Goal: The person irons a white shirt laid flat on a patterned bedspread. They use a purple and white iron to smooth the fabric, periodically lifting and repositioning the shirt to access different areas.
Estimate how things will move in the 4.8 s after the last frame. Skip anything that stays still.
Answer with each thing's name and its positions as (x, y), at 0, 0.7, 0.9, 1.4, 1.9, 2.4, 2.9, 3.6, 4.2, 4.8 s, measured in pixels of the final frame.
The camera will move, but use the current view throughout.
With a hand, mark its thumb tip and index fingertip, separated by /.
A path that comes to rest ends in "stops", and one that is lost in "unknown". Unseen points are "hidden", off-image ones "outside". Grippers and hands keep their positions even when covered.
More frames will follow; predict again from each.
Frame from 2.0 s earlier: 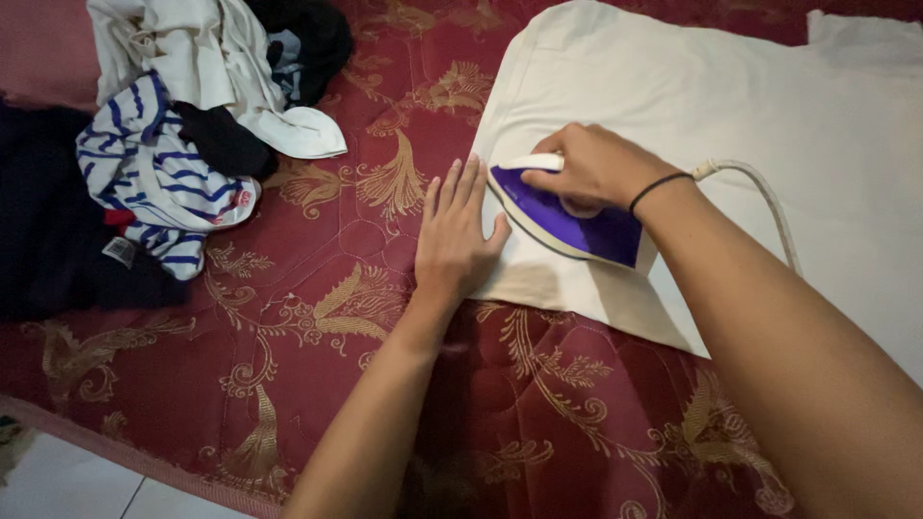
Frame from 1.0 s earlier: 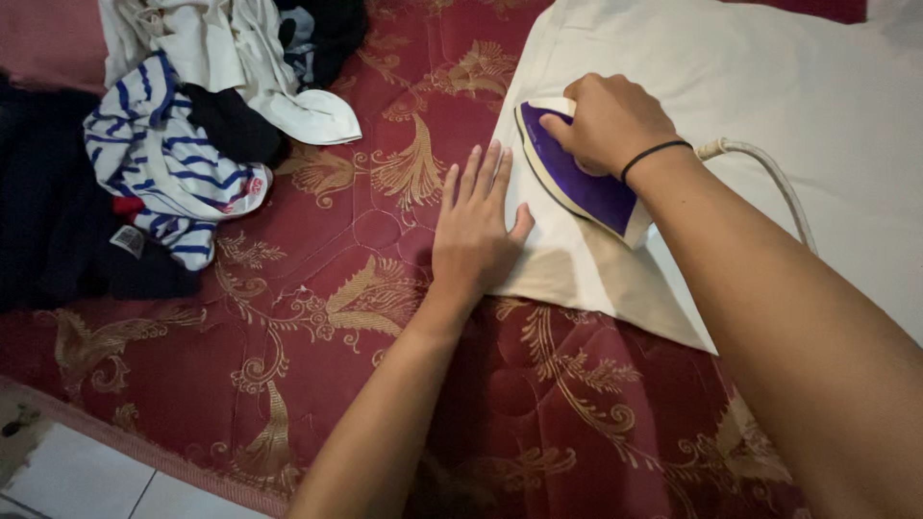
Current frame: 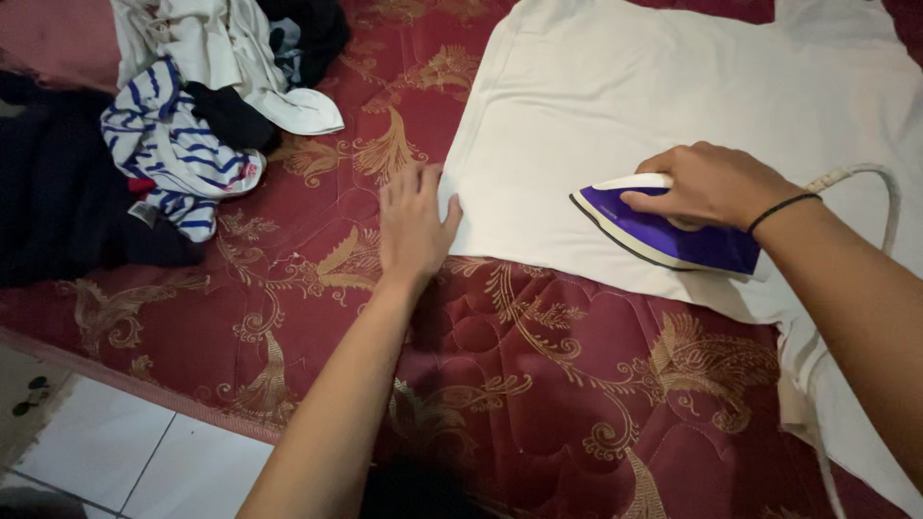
purple and white iron: (672, 226) (597, 237) (542, 235) (557, 241) (694, 253) (712, 260) (715, 224) (744, 220) (743, 243) (726, 184)
left hand: (456, 199)/(435, 172) (450, 195)/(438, 198) (456, 190)/(458, 164) (462, 200)/(470, 172) (461, 202)/(470, 174) (558, 247)/(545, 212) (638, 279)/(651, 265) (685, 223)/(683, 208) (551, 161)/(537, 118) (646, 182)/(642, 133)
right hand: (626, 206)/(648, 193) (533, 214)/(561, 207) (484, 212)/(518, 199) (507, 221)/(536, 196) (635, 227)/(660, 216) (659, 232)/(685, 227) (666, 189)/(714, 186) (687, 186)/(724, 170) (697, 207)/(742, 209) (685, 135)/(734, 141)

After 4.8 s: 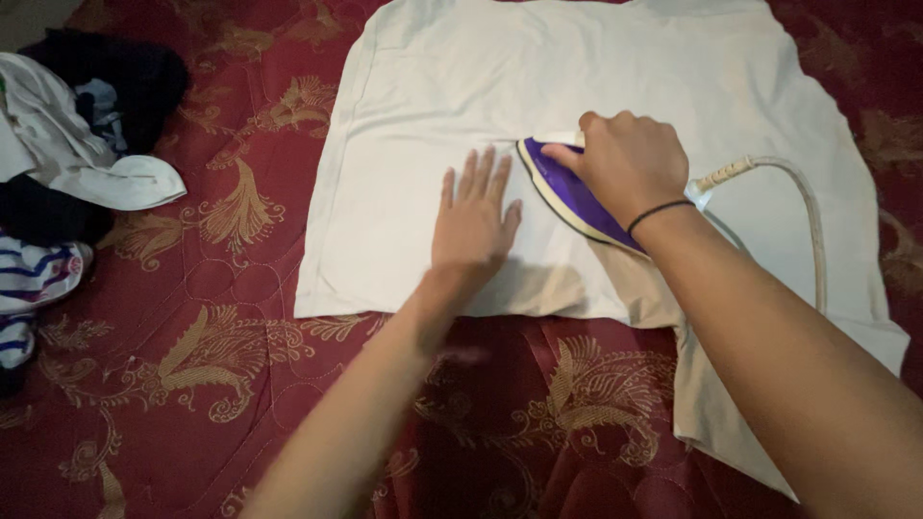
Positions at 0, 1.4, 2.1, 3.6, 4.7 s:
purple and white iron: (594, 195) (619, 237) (650, 250) (767, 284) (705, 213)
left hand: (519, 201)/(504, 150) (562, 302)/(524, 208) (516, 255)/(512, 201) (522, 260)/(519, 222) (633, 261)/(615, 205)
right hand: (541, 150)/(594, 147) (568, 201)/(623, 195) (585, 235)/(628, 205) (694, 263)/(733, 248) (652, 167)/(701, 169)

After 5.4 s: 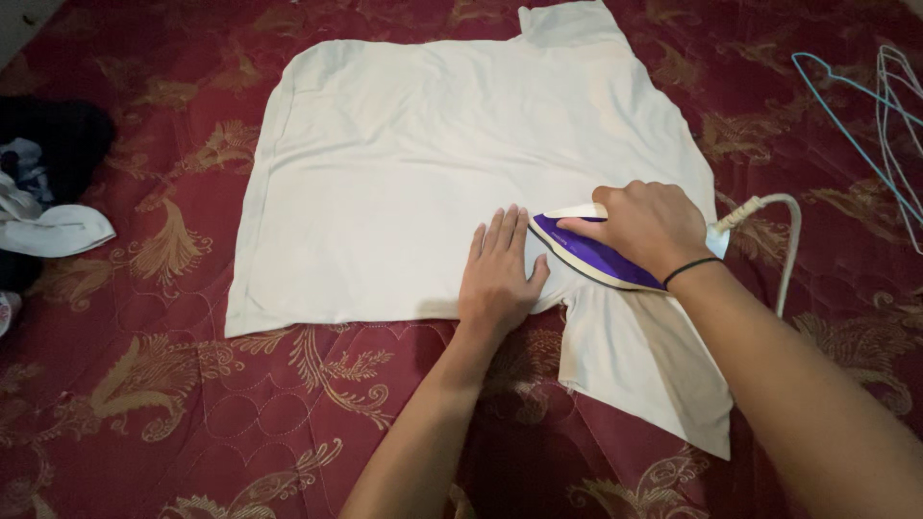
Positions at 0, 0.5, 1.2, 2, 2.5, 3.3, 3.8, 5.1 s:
purple and white iron: (613, 249) (590, 204) (614, 248) (601, 213) (626, 245) (707, 245) (707, 250) (719, 235)
left hand: (543, 256)/(520, 209) (541, 256)/(523, 211) (539, 254)/(516, 201) (542, 257)/(530, 212) (538, 255)/(525, 210) (540, 254)/(526, 210) (581, 247)/(573, 233) (626, 284)/(629, 237)
right hand: (559, 227)/(611, 220) (545, 175)/(595, 173) (559, 227)/(594, 223) (559, 174)/(599, 176) (575, 224)/(605, 209) (651, 225)/(697, 223) (652, 232)/(695, 227) (661, 212)/(701, 206)

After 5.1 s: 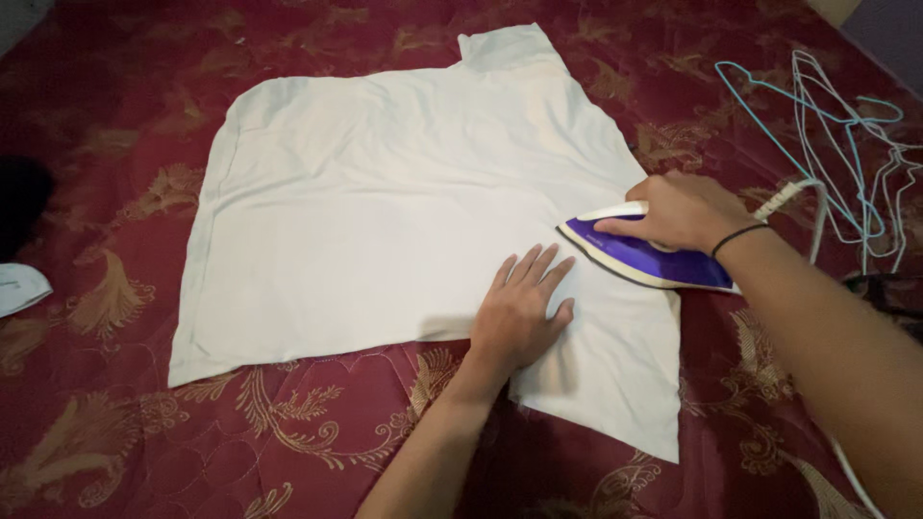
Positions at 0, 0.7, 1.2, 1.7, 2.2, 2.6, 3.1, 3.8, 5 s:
purple and white iron: (652, 249) (795, 121) (765, 137) (762, 135) (734, 144) stops
white T-shirt: (433, 208) (433, 208) (433, 208) (433, 208) (433, 208) (433, 208) (433, 208) (444, 204) (443, 251)
left hand: (569, 303)/(568, 256) (578, 298)/(578, 253) (577, 298)/(577, 255) (575, 297)/(575, 255) (558, 263)/(556, 266) (496, 246)/(497, 211) (312, 256)/(282, 217) (215, 318)/(169, 325) (165, 422)/(150, 435)
right hand: (598, 229)/(638, 220) (813, 131)/(829, 125) (775, 152)/(787, 144) (754, 171)/(769, 163) (785, 146)/(791, 151) (504, 236)/(512, 206) (552, 235)/(559, 200) (630, 340)/(681, 318) (709, 408)/(708, 415)

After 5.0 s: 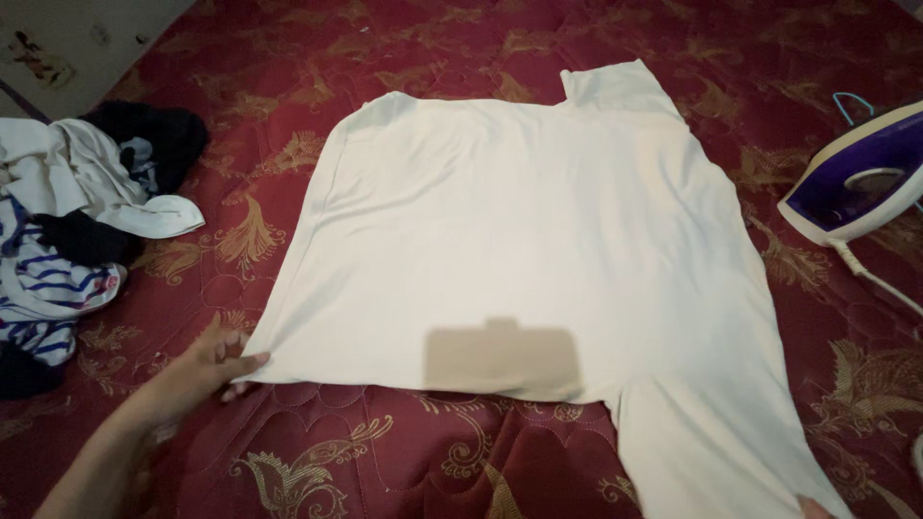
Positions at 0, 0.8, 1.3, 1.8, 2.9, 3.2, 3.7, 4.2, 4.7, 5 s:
left hand: (268, 359)/(253, 368) (298, 186)/(312, 189) (324, 138)/(318, 147) (346, 115)/(332, 115) (531, 258)/(534, 218) (369, 226)/(349, 188) (307, 198)/(287, 190) (296, 194)/(284, 191) (444, 210)/(433, 176) (584, 259)/(581, 218)
right hand: (797, 456)/(793, 463) (735, 216)/(742, 209) (726, 190)/(729, 181) (717, 206)/(735, 188) (537, 247)/(536, 209) (604, 256)/(605, 218) (639, 250)/(650, 213) (664, 241)/(689, 207) (658, 258)/(676, 217) (677, 260)/(689, 221)

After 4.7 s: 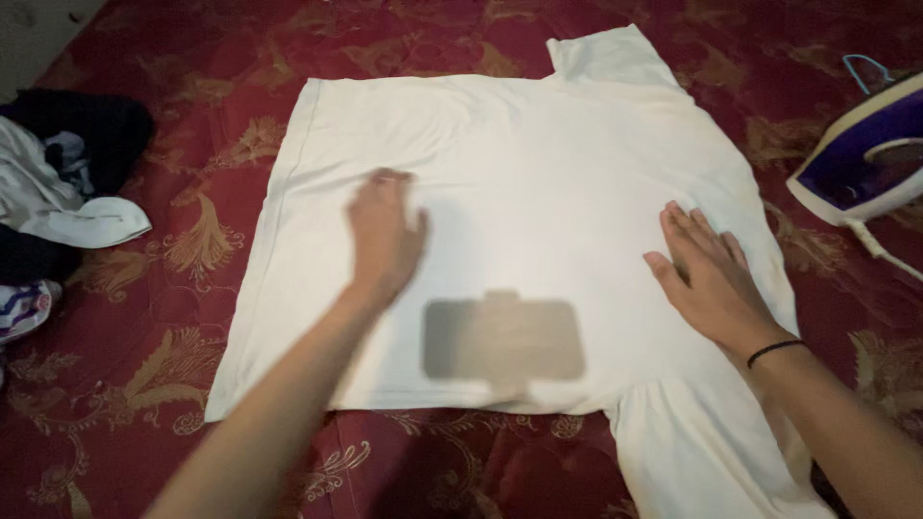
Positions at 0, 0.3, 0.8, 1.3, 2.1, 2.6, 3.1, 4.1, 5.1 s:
purple and white iron: (873, 153) (873, 153) (873, 153) (873, 153) (851, 219) (753, 270) (746, 258) (649, 331) (594, 310)
left hand: (422, 216)/(408, 179) (575, 262)/(571, 219) (620, 286)/(622, 239) (620, 286)/(622, 239) (618, 287)/(620, 241) (616, 286)/(624, 240) (612, 286)/(619, 241) (491, 285)/(480, 237) (490, 289)/(477, 241)
right hand: (653, 258)/(670, 214) (673, 260)/(683, 217) (672, 256)/(689, 214) (809, 241)/(850, 232) (825, 175)/(847, 169) (718, 211)/(736, 214) (715, 199)/(731, 207) (612, 284)/(643, 272) (562, 258)/(592, 249)

